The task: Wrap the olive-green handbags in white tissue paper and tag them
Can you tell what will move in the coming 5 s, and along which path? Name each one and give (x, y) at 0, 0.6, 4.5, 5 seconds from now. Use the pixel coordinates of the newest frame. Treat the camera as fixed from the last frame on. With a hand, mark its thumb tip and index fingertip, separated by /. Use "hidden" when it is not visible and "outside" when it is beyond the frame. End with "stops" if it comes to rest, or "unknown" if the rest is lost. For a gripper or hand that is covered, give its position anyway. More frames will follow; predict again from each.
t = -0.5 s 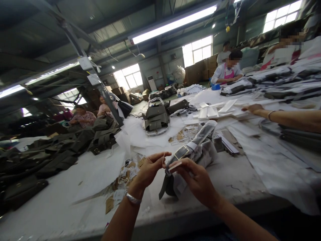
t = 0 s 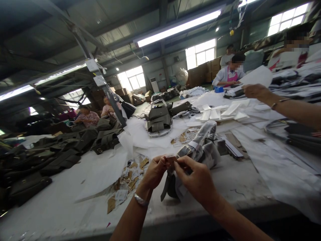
olive handbag with gold clasp: (159, 117) (159, 117) (206, 171) (187, 172)
left hand: (164, 157)/(170, 164) (165, 163)/(162, 153) (163, 169)/(174, 168) (155, 177)/(154, 174)
right hand: (175, 163)/(175, 165) (183, 160)/(177, 152) (175, 100)/(176, 109) (193, 142)/(193, 142)

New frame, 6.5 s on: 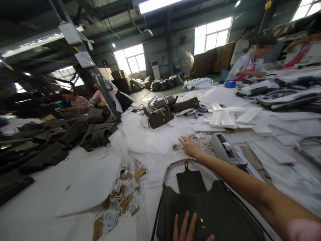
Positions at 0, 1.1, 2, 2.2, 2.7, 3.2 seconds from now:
olive handbag with gold clasp: (203, 214) (191, 207) (194, 208) (197, 212) (200, 211) (200, 213)
white tissue sheet: hidden (200, 230) (196, 212) (193, 219) (200, 211) (202, 213)
left hand: outside/(209, 229) outside/(203, 238) outside outside (198, 229)/(197, 207) (200, 230)/(199, 209)
right hand: (184, 147)/(179, 140) outside/(203, 211) (213, 240)/(195, 212) outside/(197, 214) (216, 240)/(199, 216) (217, 240)/(203, 229)

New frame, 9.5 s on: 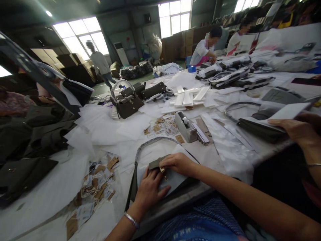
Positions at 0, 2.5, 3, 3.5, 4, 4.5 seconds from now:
white tissue sheet: (168, 174) hidden hidden (175, 171) (168, 176) (163, 175)
flat white foam strip: hidden (202, 93) (200, 93) (187, 121) (169, 167) (157, 182)
right hand: (164, 168)/(159, 168) (203, 113)/(199, 109) (200, 102)/(199, 102) (210, 115)/(212, 104) (183, 167)/(180, 160) (172, 180)/(162, 175)

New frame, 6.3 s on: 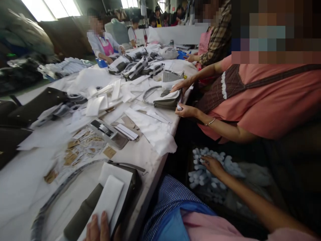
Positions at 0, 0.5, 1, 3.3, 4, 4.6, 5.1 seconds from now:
olive handbag with gold clasp: hidden hidden (94, 217) (98, 208) (96, 227) (90, 229) (89, 226)
white tissue sheet: hidden hidden (100, 210) hidden (96, 224) (92, 218) (90, 218)
flat white foam strip: hidden hidden (93, 229) (95, 214) (88, 237) outside outside
white foam roll: hidden hidden (197, 172) hidden (133, 190) (127, 198) (124, 197)
right hand: (203, 161)/(199, 159) (196, 158)/(194, 156) (193, 158)/(186, 152) (126, 199)/(116, 199) (141, 181)/(138, 174) (131, 205)/(127, 193) (162, 134)/(156, 131)

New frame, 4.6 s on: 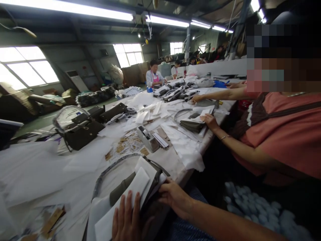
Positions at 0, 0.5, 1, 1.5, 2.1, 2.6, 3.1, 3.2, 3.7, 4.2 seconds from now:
olive handbag with gold clasp: (129, 195) (129, 193) (129, 192) (128, 190) (119, 193) (117, 202) (124, 201) (125, 200) (115, 216) (122, 212)
white tissue sheet: (130, 191) (129, 189) (128, 188) (126, 187) (109, 197) (114, 201) (122, 202) (125, 200) (116, 218) (122, 211)
flat white foam strip: (125, 201) (124, 199) (122, 198) (121, 196) (107, 201) (112, 201) (122, 200) (127, 200) (119, 220) (124, 211)
white foam roll: (156, 186) (154, 185) (152, 185) (149, 184) (134, 184) (142, 185) (150, 188) (155, 188) hidden hidden
long white tissue strip: hidden (186, 148) (189, 150) (186, 173) (168, 205) (153, 210) (155, 222) (151, 227) (151, 227) (143, 167)
right hand: (159, 192)/(156, 183) (190, 148)/(185, 145) (190, 141)/(190, 142) (172, 161)/(170, 162) (157, 198)/(153, 177) (145, 195)/(144, 188) (159, 204)/(157, 206) (162, 206)/(160, 209) (142, 197)/(134, 194) (131, 167)/(134, 162)

